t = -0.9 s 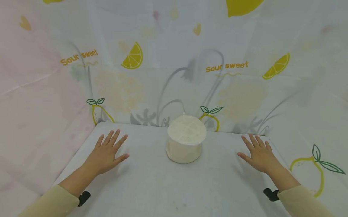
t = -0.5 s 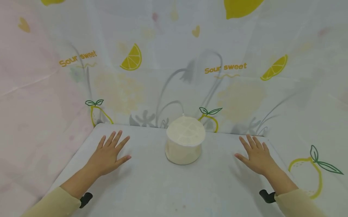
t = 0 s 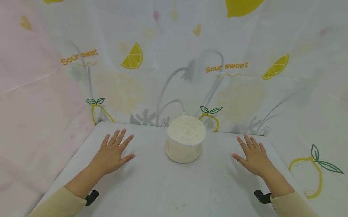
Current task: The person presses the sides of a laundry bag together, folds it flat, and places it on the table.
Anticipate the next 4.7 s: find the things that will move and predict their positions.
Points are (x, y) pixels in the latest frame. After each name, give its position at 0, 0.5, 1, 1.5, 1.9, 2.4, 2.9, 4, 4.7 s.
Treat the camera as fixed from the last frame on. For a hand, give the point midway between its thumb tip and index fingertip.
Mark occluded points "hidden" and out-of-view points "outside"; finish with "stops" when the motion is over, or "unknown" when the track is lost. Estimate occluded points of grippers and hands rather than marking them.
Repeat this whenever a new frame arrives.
right hand: (233, 146) (228, 148) (224, 147) (219, 144) (214, 142) (210, 137) (204, 134) (197, 128) (195, 129)

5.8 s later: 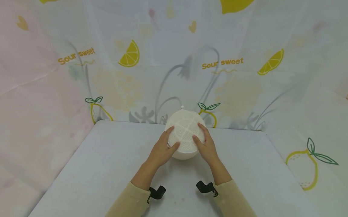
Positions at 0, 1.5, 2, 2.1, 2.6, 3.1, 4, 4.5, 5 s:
right hand: (193, 129) (193, 131) (196, 132) (196, 132) (195, 132) (191, 134) (187, 135) (193, 133) (194, 133)

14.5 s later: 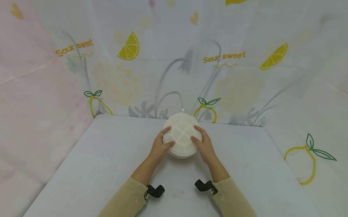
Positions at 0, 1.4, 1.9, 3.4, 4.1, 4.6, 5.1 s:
right hand: (189, 131) (189, 134) (188, 137) (184, 140) (182, 140) stops

